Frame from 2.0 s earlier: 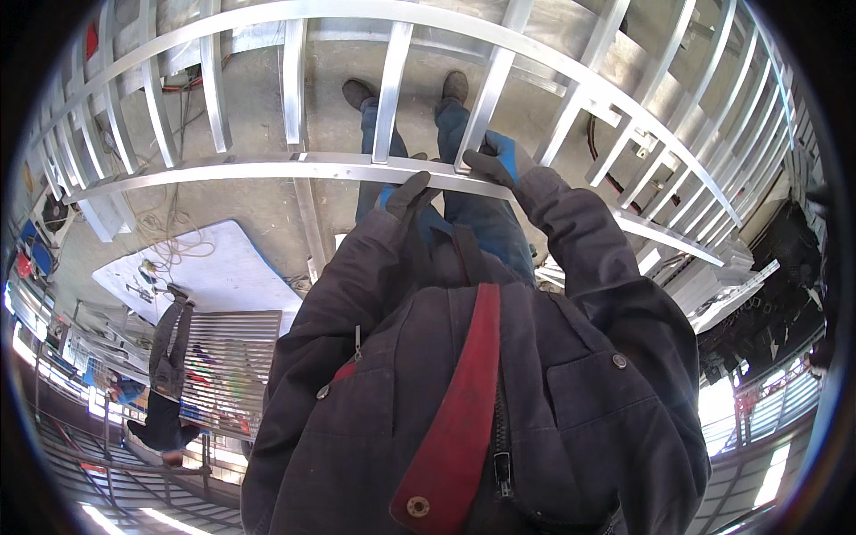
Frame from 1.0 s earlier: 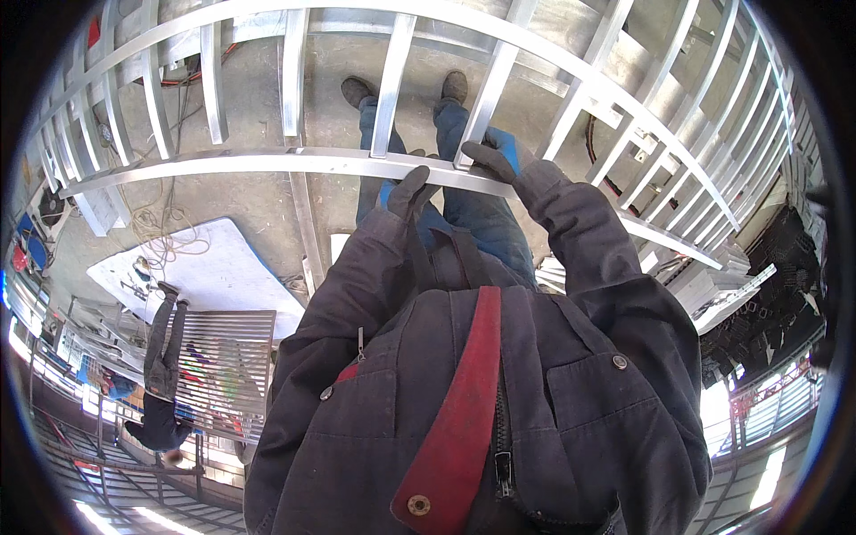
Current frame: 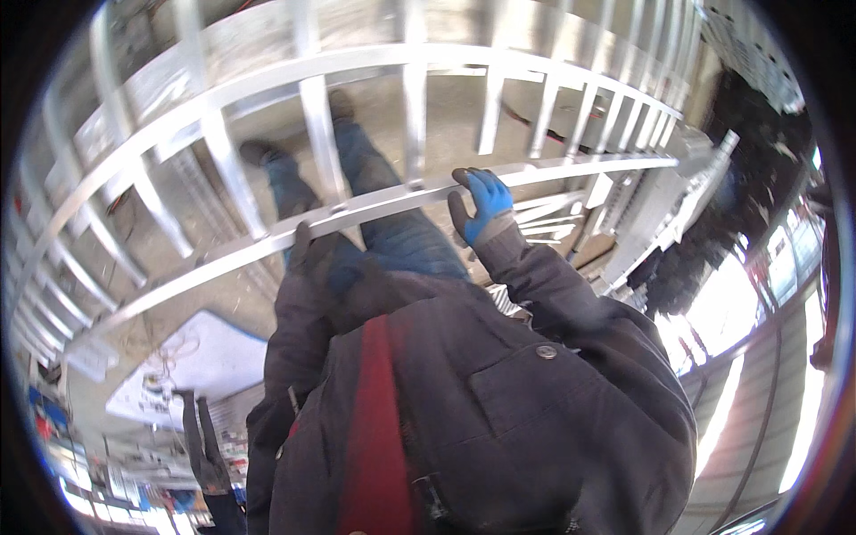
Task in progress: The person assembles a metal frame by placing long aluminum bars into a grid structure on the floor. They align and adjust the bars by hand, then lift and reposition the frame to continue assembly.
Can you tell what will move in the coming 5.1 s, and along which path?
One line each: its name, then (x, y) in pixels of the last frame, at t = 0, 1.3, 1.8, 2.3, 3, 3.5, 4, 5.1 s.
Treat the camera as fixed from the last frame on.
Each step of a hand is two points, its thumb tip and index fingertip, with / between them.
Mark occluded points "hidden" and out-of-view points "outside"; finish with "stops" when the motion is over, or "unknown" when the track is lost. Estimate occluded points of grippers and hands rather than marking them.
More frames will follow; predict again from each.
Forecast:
long aluminum rail with square holes: (374, 206) (391, 201) (318, 222) (314, 220) (303, 224) (300, 225) stops
left hand: (302, 227)/(314, 211) (296, 220)/(307, 206) (300, 220)/(309, 205) (308, 219)/(309, 204) (312, 218)/(311, 202) (316, 218)/(309, 203) (322, 220)/(312, 210) (330, 218)/(321, 200)
right hand: (451, 203)/(458, 172) (464, 197)/(462, 167) (401, 154)/(409, 139) (332, 180)/(333, 175) (338, 185)/(348, 180) (340, 188)/(351, 178) (340, 188)/(351, 177) (326, 172)/(331, 170)

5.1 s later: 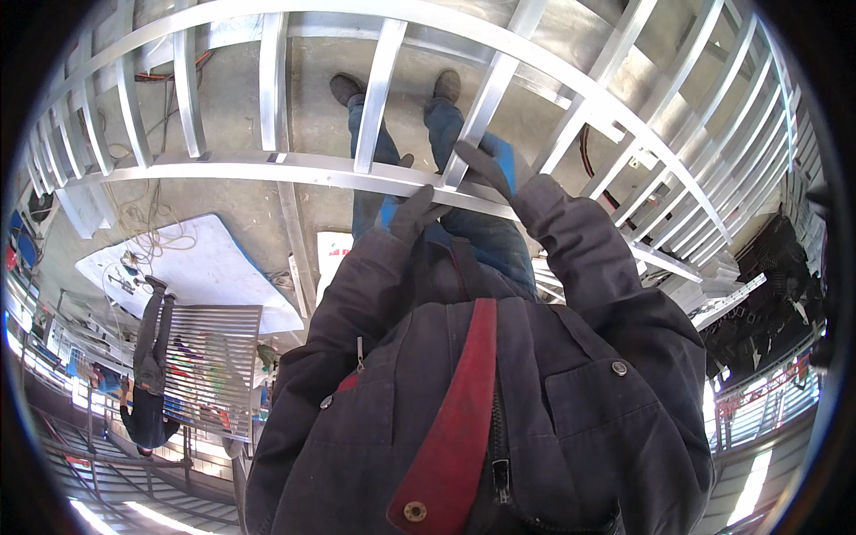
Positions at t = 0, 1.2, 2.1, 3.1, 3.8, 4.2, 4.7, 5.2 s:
long aluminum rail with square holes: (383, 178) (395, 174) (549, 210) (595, 228) (618, 237) (630, 242) stops
left hand: (427, 189)/(419, 166) (432, 182)/(434, 170) (450, 175)/(459, 165) (611, 228)/(601, 215) (603, 228)/(592, 216) stops
right hand: (454, 145)/(450, 145) (439, 145)/(443, 145) (647, 242)/(647, 232) (639, 217)/(628, 213) (662, 258)/(666, 247) (670, 260)/(676, 250) stops

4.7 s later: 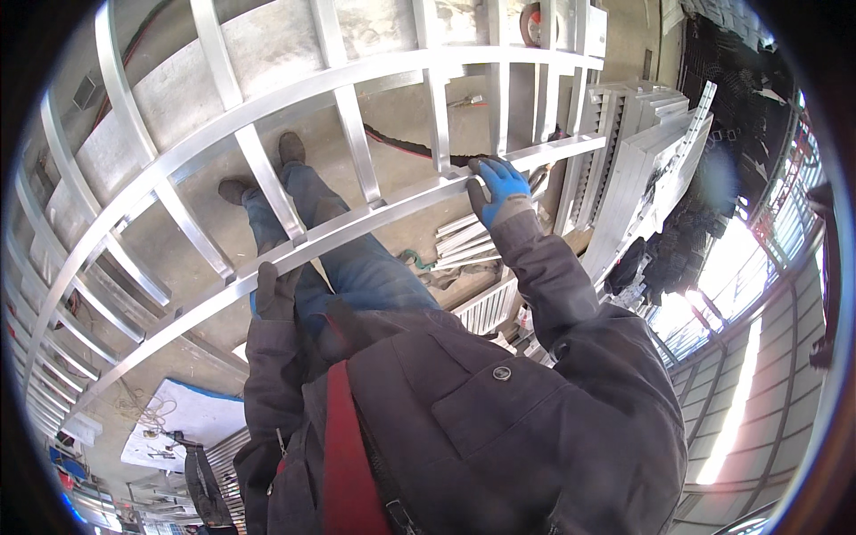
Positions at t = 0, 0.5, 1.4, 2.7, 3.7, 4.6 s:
long aluminum rail with square holes: (273, 263) (274, 265) (205, 300) (178, 292) (80, 414) (64, 412)
left hand: (264, 267)/(274, 245) (262, 267)/(274, 247) (295, 241)/(301, 224) (164, 319)/(164, 300) (110, 433)/(109, 418) (61, 409)/(60, 397)
right hand: (474, 181)/(475, 165) (474, 183)/(474, 166) (414, 194)/(409, 163) (373, 202)/(361, 159) (81, 415)/(68, 398) unknown

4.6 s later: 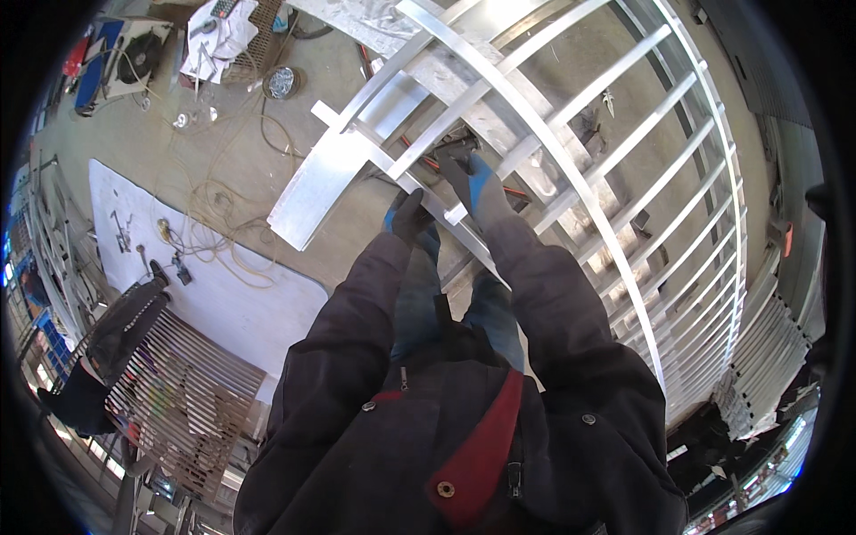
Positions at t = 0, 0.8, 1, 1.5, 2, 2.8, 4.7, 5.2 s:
long aluminum rail with square holes: (479, 249) (463, 251) (465, 253) (464, 252) (474, 258) (535, 303) (492, 287) (497, 291)
left hand: (416, 192)/(419, 186) (409, 207)/(414, 201) (410, 210)/(413, 203) (410, 208)/(415, 203) (411, 205)/(416, 200) (383, 192)/(393, 186) (399, 198)/(404, 190) (386, 190)/(396, 183)
right hand: (443, 164)/(449, 157) (423, 134)/(421, 144) (421, 136)/(421, 148) (415, 144)/(421, 154) (480, 160)/(472, 152) (547, 350)/(541, 352) (573, 353)/(564, 346) (571, 356)/(566, 348)

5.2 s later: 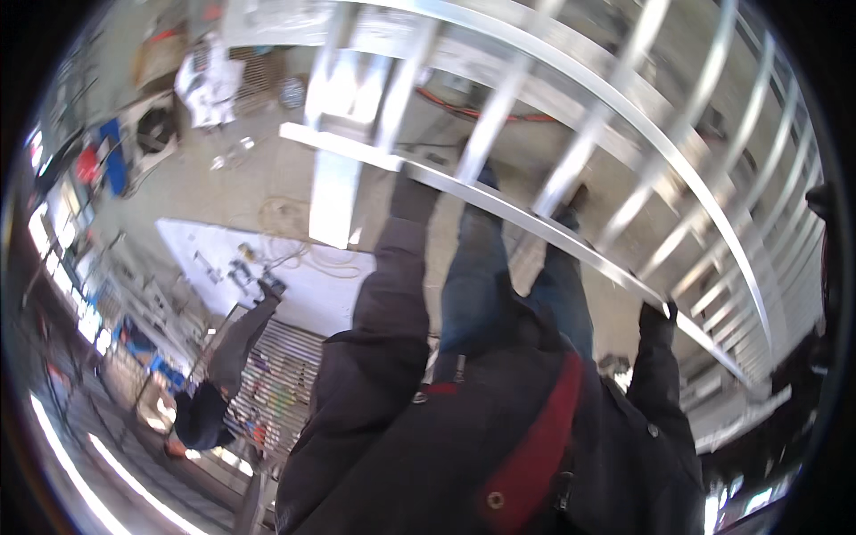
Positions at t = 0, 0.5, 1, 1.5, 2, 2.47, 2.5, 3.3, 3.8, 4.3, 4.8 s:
long aluminum rail with square holes: (564, 241) (598, 266) (612, 277) (627, 287) (627, 293) (625, 296) (625, 296) (629, 296) (632, 295) (635, 294) (614, 286)
left hand: (399, 167)/(411, 154) (379, 154)/(397, 146) (376, 150)/(396, 149) (358, 153)/(373, 144) (353, 157)/(362, 149) (352, 159)/(357, 153) (352, 159)/(356, 153) (343, 155)/(355, 145) (340, 144)/(350, 138) (345, 142)/(355, 132) (348, 140)/(359, 133)
right hand: (666, 301)/(661, 291) (659, 299)/(651, 292) (657, 297)/(650, 291) (653, 298)/(644, 292) (647, 302)/(639, 294) (645, 304)/(636, 294) (645, 304)/(636, 294) (649, 301)/(637, 293) (653, 298)/(640, 291) (656, 296)/(644, 289) (673, 320)/(658, 308)

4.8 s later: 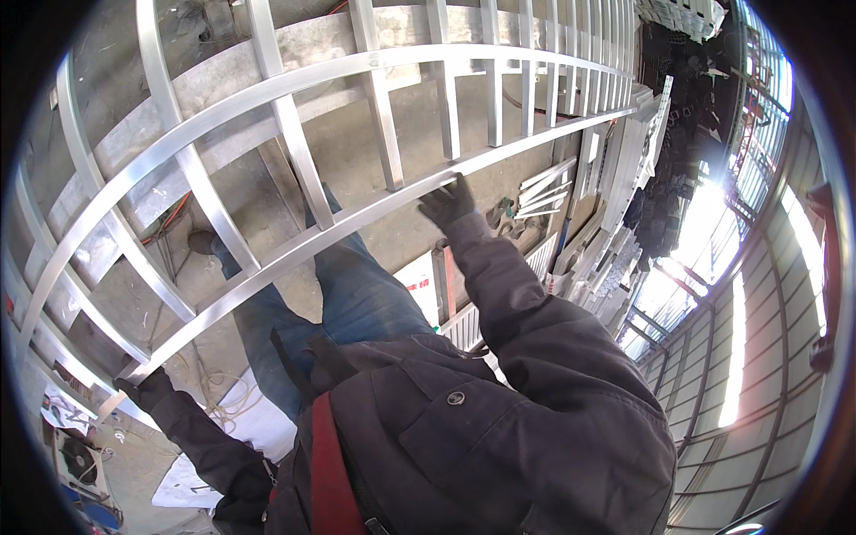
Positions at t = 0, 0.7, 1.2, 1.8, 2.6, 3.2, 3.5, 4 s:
long aluminum rail with square holes: (388, 203) (443, 176) stops
right hand: (461, 172)/(437, 178) (541, 138)/(513, 132) (535, 139)/(512, 135) (537, 139)/(512, 129) (540, 138)/(514, 134) (539, 139)/(515, 132) (540, 139)/(514, 134) (540, 137)/(507, 133)

